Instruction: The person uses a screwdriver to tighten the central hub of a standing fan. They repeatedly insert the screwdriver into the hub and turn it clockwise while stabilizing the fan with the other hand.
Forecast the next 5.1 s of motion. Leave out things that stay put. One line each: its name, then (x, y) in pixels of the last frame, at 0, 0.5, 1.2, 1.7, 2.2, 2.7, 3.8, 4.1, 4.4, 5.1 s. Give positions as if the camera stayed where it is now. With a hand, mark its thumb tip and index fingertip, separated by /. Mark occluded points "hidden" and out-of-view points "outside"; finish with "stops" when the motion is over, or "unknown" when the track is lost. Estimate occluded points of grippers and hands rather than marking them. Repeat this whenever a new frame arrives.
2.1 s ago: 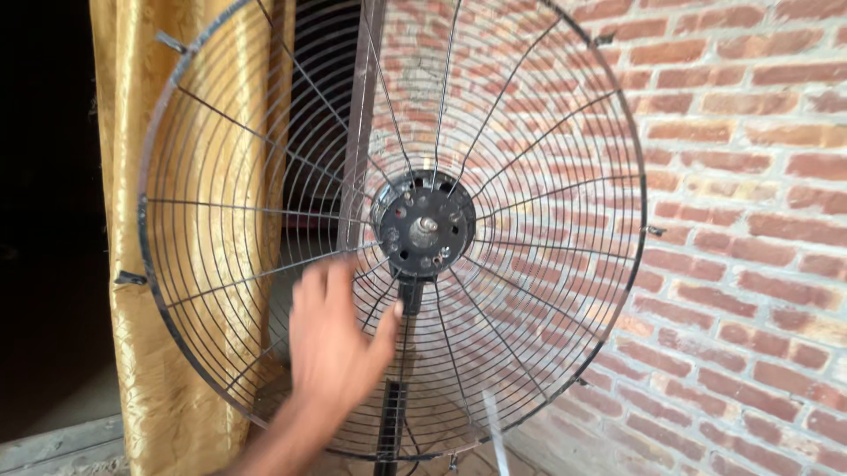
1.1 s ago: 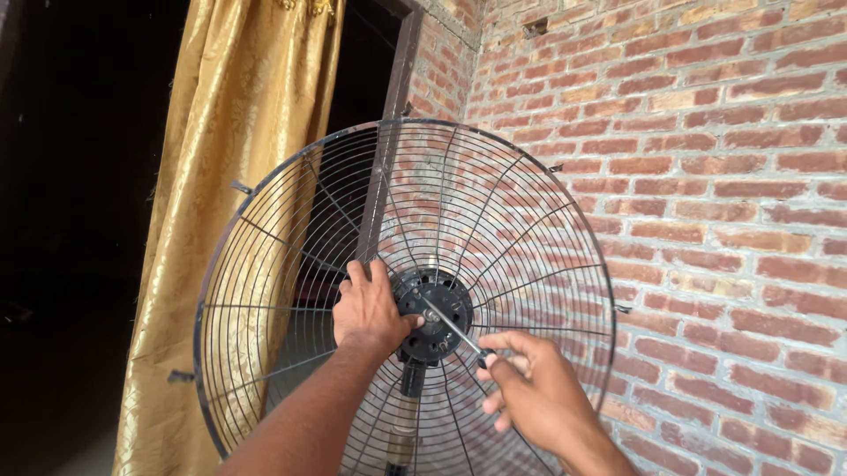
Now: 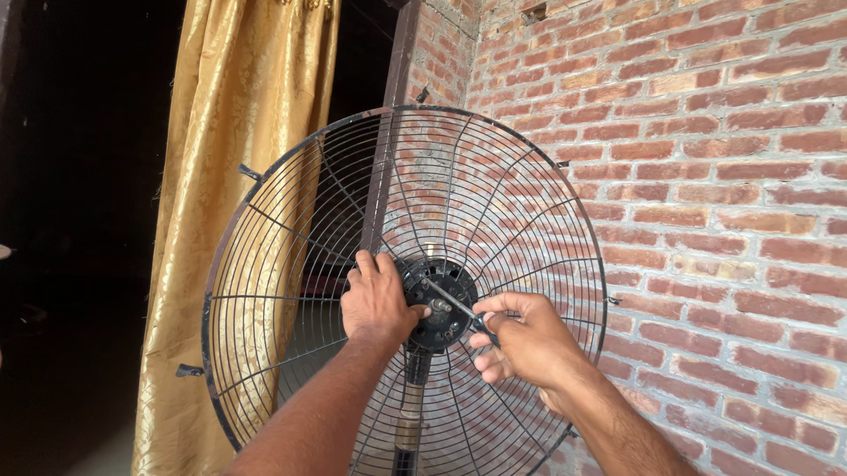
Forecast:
black-handled screwdriver: (463, 309) (469, 311) (464, 307) (472, 307) (485, 304) (484, 301) (469, 297) (468, 293) (459, 293) (461, 295)
left hand: (428, 315)/(378, 268) (428, 318)/(378, 271) (430, 317)/(381, 273) (432, 316)/(405, 268) (432, 318)/(415, 254) stops
right hand: (490, 314)/(480, 313) (494, 309)/(481, 307) (467, 296)/(492, 320) (482, 304)/(499, 320) (495, 301)/(513, 313) (489, 291)/(508, 306) (485, 311)/(493, 305) (480, 311)/(506, 312) (510, 313)/(504, 296) (517, 309)/(509, 289)

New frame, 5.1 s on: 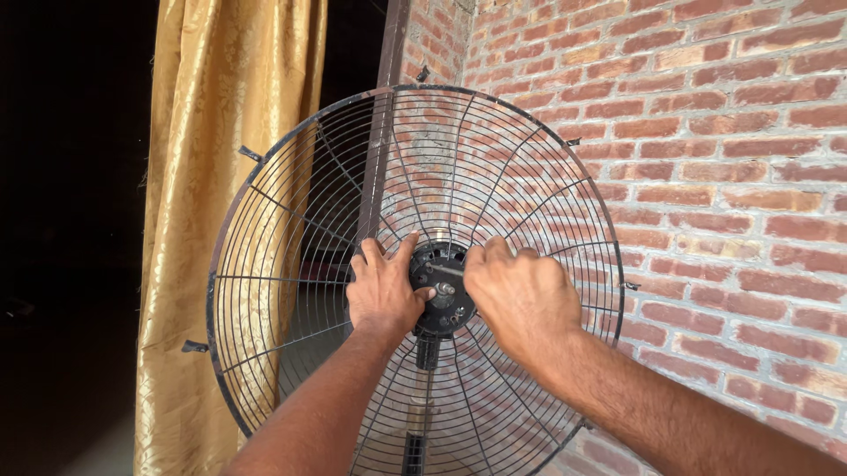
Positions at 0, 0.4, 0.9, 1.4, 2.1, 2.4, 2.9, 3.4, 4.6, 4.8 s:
black-handled screwdriver: (461, 274) (459, 273) (473, 299) (456, 296) (449, 293) (460, 298) (437, 252) (413, 253) stops
right hand: (519, 287)/(511, 266) (510, 291)/(510, 279) (490, 316)/(508, 304) (470, 311)/(468, 280) (456, 307)/(457, 289) (471, 312)/(478, 285) (444, 268)/(457, 265) (433, 274)/(444, 264) (436, 286)/(446, 267) (438, 286)/(445, 266)

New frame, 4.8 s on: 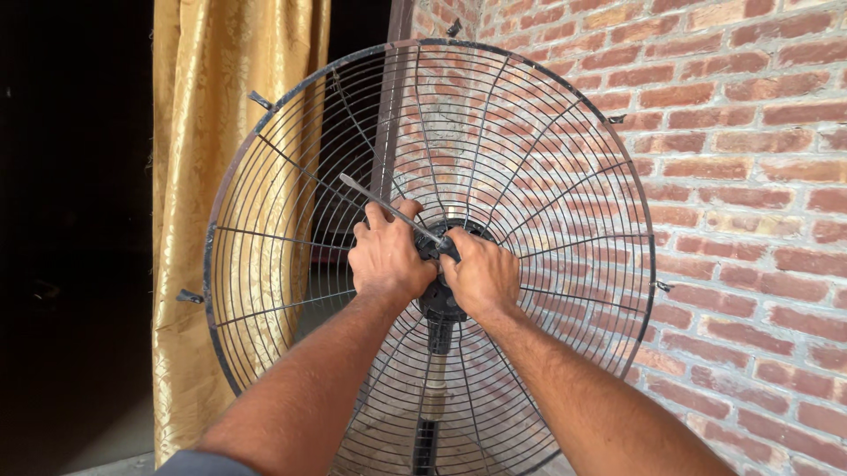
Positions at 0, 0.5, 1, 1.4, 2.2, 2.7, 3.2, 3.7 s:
black-handled screwdriver: (416, 226) (416, 225) (415, 230) (412, 232) (414, 227) (416, 226) (416, 235) (495, 276)
right hand: (444, 260)/(451, 238) (445, 254)/(452, 236) (445, 252)/(452, 241) (443, 259)/(448, 238) (447, 253)/(449, 234) (442, 251)/(454, 238) (450, 264)/(452, 238) (485, 302)/(493, 297)

